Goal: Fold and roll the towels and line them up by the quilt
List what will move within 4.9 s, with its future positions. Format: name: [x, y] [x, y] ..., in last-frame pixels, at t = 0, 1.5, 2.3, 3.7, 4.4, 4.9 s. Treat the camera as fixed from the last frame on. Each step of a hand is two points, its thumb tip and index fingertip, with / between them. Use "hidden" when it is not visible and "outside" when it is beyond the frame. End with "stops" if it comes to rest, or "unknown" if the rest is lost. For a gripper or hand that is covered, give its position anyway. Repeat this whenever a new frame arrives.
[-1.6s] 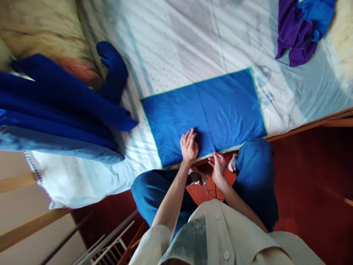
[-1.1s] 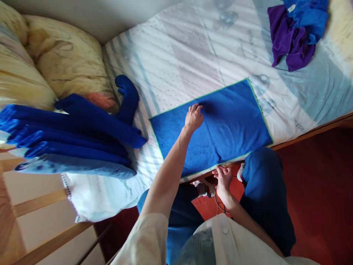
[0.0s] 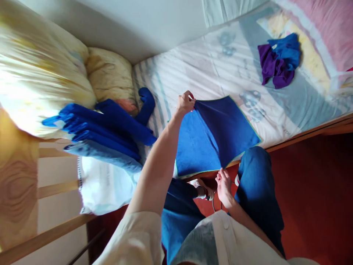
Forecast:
blue towel with green trim: [210, 134] [178, 214] [202, 168] [204, 132] [206, 135] [207, 135]

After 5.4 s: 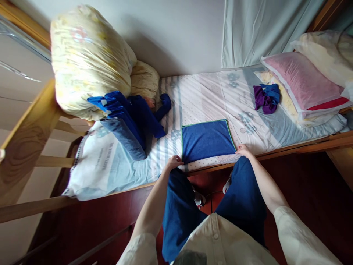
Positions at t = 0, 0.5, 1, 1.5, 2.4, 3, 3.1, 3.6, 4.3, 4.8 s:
left hand: [183, 164]/[180, 161] [184, 149]/[181, 150] [182, 132]/[181, 132] [181, 129]/[181, 129] [188, 127]/[186, 121] [202, 143]/[198, 136] [202, 149]/[199, 142] [187, 161]/[178, 157] [181, 166]/[182, 163] [181, 163]/[182, 159]

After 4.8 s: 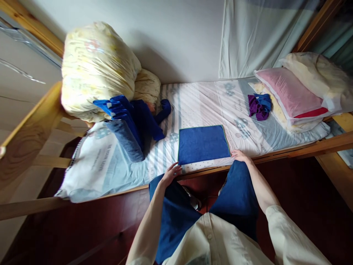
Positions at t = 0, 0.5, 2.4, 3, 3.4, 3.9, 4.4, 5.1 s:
blue towel with green trim: [203, 144] [202, 144] [203, 149] [203, 150] [202, 149] [202, 149] [203, 150] [203, 153]
right hand: [233, 159]/[229, 153] [229, 156]/[227, 153] [228, 154]/[229, 157] [227, 154]/[228, 157] [227, 154]/[228, 154] [227, 156]/[221, 155] [223, 160]/[221, 155] [229, 159]/[225, 158]

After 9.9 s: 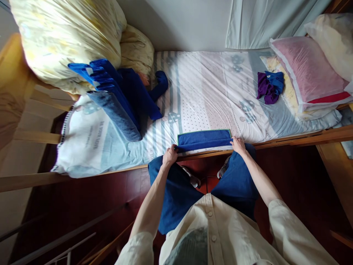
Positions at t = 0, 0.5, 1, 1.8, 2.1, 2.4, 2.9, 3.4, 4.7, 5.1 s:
left hand: [176, 150]/[176, 146] [176, 150]/[175, 146] [177, 149]/[175, 146] [178, 149]/[176, 146] [179, 149]/[182, 145] [184, 151]/[185, 144] [179, 152]/[185, 143] [175, 153]/[182, 149] unknown

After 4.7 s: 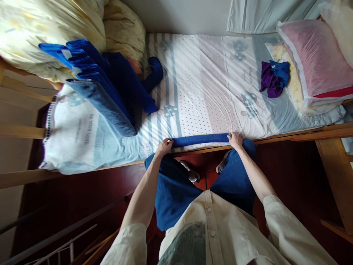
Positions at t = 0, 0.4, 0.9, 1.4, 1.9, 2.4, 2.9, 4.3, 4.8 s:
blue towel with green trim: [200, 139] [200, 140] [198, 139] [201, 138] [202, 136] [169, 116] [129, 89] [138, 84] [133, 85]
right hand: [228, 135]/[229, 134] [227, 135]/[229, 134] [221, 138]/[219, 132] [216, 143]/[217, 134] [183, 138]/[179, 126] [142, 108]/[150, 103] [81, 73]/[98, 68] unknown

